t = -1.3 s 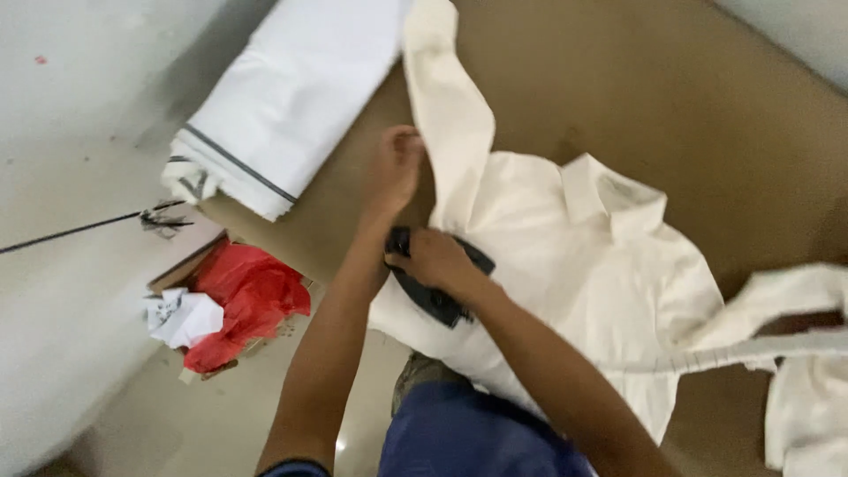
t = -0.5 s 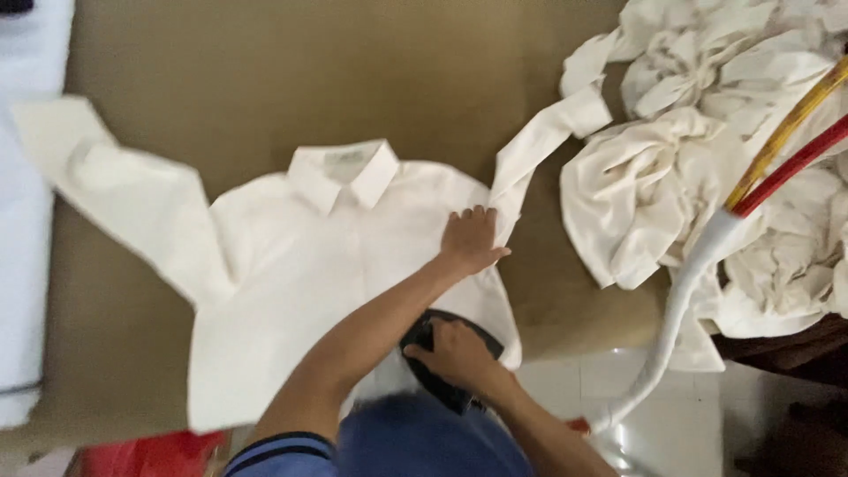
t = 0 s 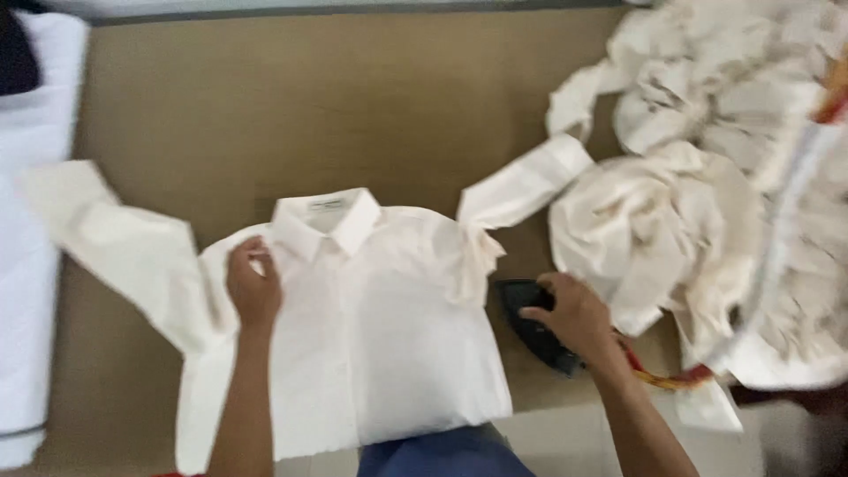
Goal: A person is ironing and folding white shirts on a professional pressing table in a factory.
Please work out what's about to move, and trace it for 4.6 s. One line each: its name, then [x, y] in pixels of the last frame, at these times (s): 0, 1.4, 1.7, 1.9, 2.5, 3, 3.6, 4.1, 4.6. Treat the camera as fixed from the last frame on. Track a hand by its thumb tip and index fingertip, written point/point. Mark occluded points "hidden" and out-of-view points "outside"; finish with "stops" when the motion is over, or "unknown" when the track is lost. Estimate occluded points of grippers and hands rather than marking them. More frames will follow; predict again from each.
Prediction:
black steam iron: [543, 325] [551, 293] [548, 298] [576, 298] [472, 216] [476, 317] [419, 368] [517, 281] [543, 191]
cream button-up shirt: [347, 338] [337, 209] stops
left hand: [259, 250]/[260, 245] [437, 292]/[430, 261] [492, 296]/[486, 267] [497, 290]/[497, 281] [432, 328]/[438, 330] [351, 355]/[365, 376] [352, 365]/[290, 398] [398, 356]/[352, 366] [468, 323]/[464, 319]
right hand: [523, 310]/[543, 281] [567, 109]/[577, 94] [530, 282]/[532, 238] [564, 296]/[574, 291] [444, 203]/[460, 204] [463, 346]/[458, 312] [390, 396]/[384, 348] [490, 262]/[513, 257] [530, 170]/[545, 141]

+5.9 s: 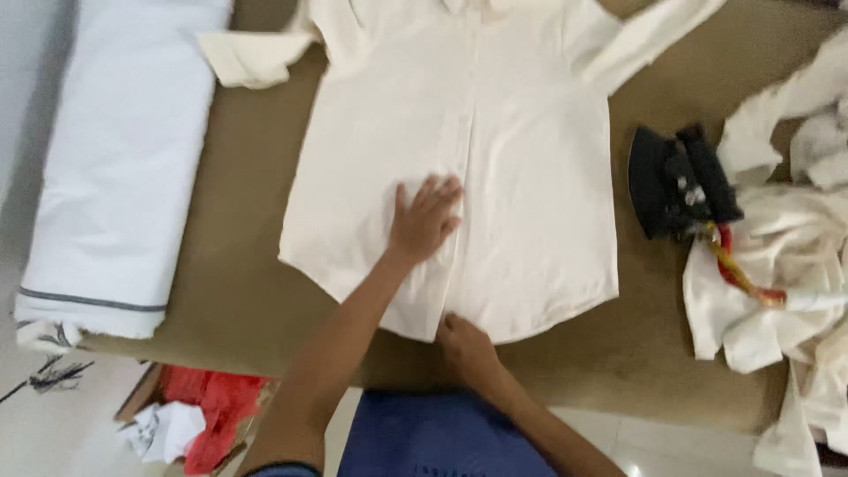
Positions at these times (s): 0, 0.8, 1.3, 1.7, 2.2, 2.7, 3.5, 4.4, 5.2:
black steam iron: [680, 183] [542, 153] [448, 175] [421, 318] [417, 327] [408, 337] [325, 298] hidden [302, 215]
cream button-up shirt: [461, 159] [437, 159] [437, 159] [437, 159] [437, 159] [454, 154] [432, 155] [443, 133] [445, 152]
left hand: [450, 211]/[452, 181] [433, 334]/[438, 327] [392, 356]/[394, 344] [361, 299]/[353, 305] [373, 312]/[361, 303] [339, 272]/[324, 278] [257, 235]/[242, 236] [283, 20]/[269, 5] [227, 281]/[234, 293]
right hand: [441, 333]/[442, 329] [547, 123]/[565, 148] [427, 152]/[451, 176] [392, 299]/[428, 306] [387, 303]/[422, 293] [370, 342]/[402, 333] [286, 289]/[317, 290] unknown

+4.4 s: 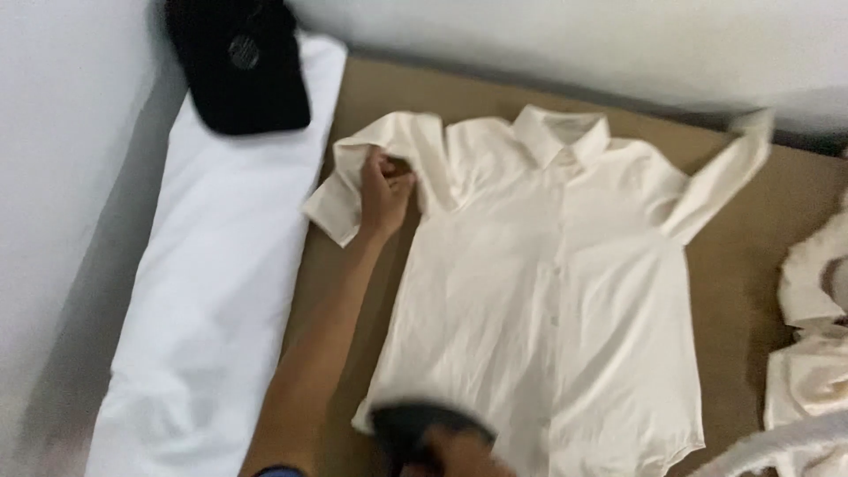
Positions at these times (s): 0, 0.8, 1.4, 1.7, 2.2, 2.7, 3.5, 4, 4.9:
black steam iron: hidden [428, 387] [491, 452] [620, 405] [697, 475] outside outside outside outside
cream button-up shirt: [550, 291] [555, 314] [555, 314] [555, 314] [557, 328] [568, 307] [553, 307] [582, 338] [586, 333]
left hand: [400, 182]/[384, 165] [331, 468]/[328, 473] outside outside outside [573, 396]/[566, 386] [418, 459]/[401, 456] [462, 476]/[434, 470] outside

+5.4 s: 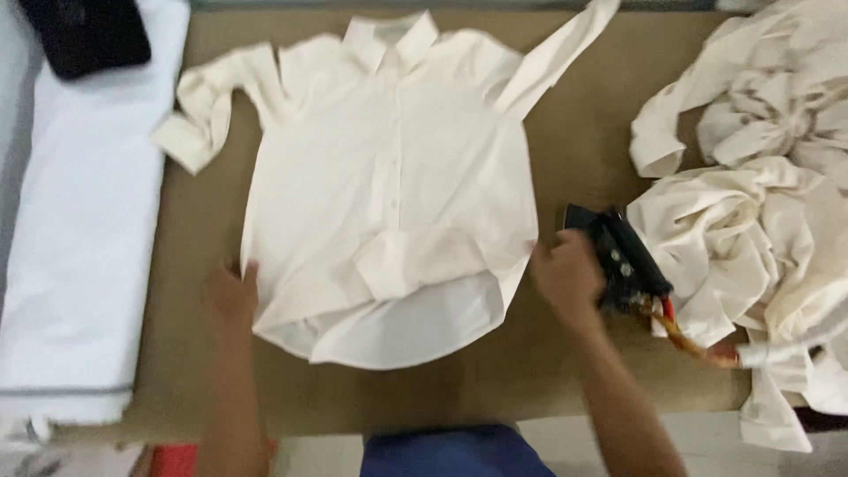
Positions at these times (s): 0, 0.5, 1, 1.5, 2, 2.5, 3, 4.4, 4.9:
black steam iron: [615, 258] [615, 258] [615, 258] hidden hidden hidden hidden [410, 238] [392, 219]
cream button-up shirt: [391, 186] [368, 362] [351, 386] outside outside outside outside hidden hidden
cream button-up shirt: [726, 238] [726, 238] [726, 238] hidden hidden hidden hidden [624, 277] [502, 325]
right hand: [536, 241]/[564, 234] [522, 386]/[519, 380] [510, 401]/[512, 393] outside outside outside outside [600, 370]/[596, 352] [610, 310]/[608, 263]

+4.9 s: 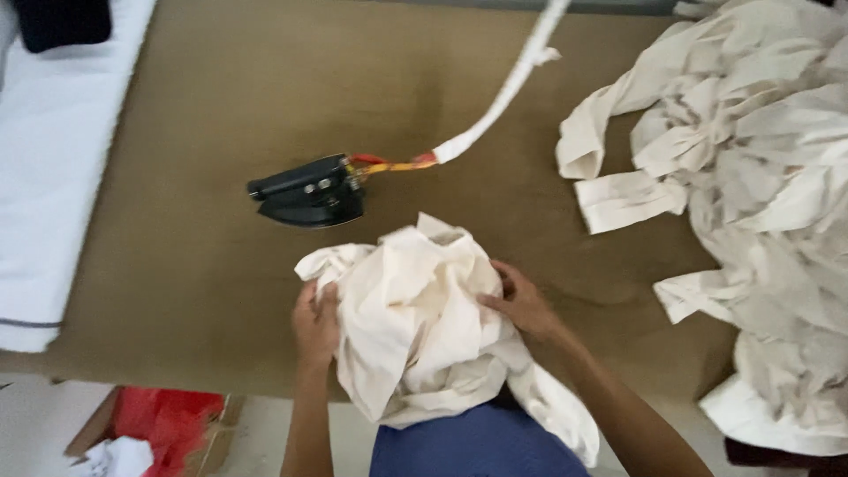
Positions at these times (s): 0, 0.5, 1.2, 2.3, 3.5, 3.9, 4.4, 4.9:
black steam iron: [309, 192] [309, 192] [317, 194] [525, 138] stops
cream button-up shirt: [424, 318] [317, 350] [324, 343] [298, 390] outside outside [296, 340] [289, 322]
left hand: [334, 287]/[333, 280] [186, 414]/[194, 398] [271, 369]/[263, 369] [250, 333]/[272, 314] outside outside [240, 250]/[227, 235] [271, 235]/[260, 224]
right hand: [478, 299]/[495, 257] [385, 398]/[365, 382] [305, 190]/[303, 162] [466, 375]/[449, 314] outside outside [487, 314]/[514, 285] [342, 242]/[356, 229]

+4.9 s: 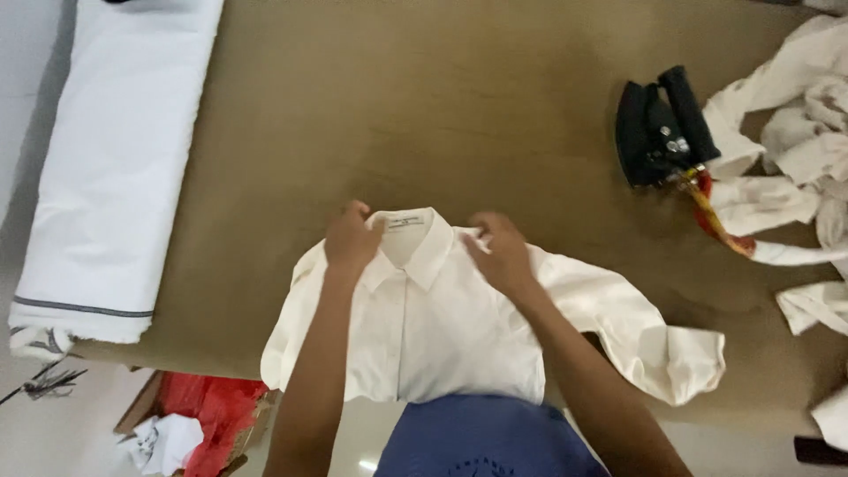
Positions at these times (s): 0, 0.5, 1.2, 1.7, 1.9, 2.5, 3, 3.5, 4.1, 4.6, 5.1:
black steam iron: [662, 130] [662, 130] [662, 130] [662, 130] [662, 130] [662, 130] [646, 135] [420, 179] [488, 150] [561, 138] [561, 138]
cream button-up shirt: [424, 325] [419, 324] [433, 350] [421, 351] [423, 345] [427, 320] [422, 308] [422, 308] [445, 309] [440, 341] [326, 369]
left hand: [379, 227]/[365, 214] [361, 231]/[353, 228] [366, 309]/[367, 305] [368, 284]/[370, 272] [366, 267]/[366, 267] [373, 209]/[369, 215] [330, 230]/[325, 223] [335, 233]/[330, 229] [454, 219]/[442, 217] [390, 284]/[385, 301] [133, 250]/[147, 250]
right hand: [467, 240]/[481, 226] [434, 231]/[441, 224] [458, 305]/[466, 304] [448, 277]/[449, 265] [448, 259]/[451, 257] [451, 223]/[471, 229] [654, 114]/[683, 119] [420, 220]/[429, 192] [478, 162]/[499, 130] [542, 323]/[555, 306] [660, 410]/[654, 368]

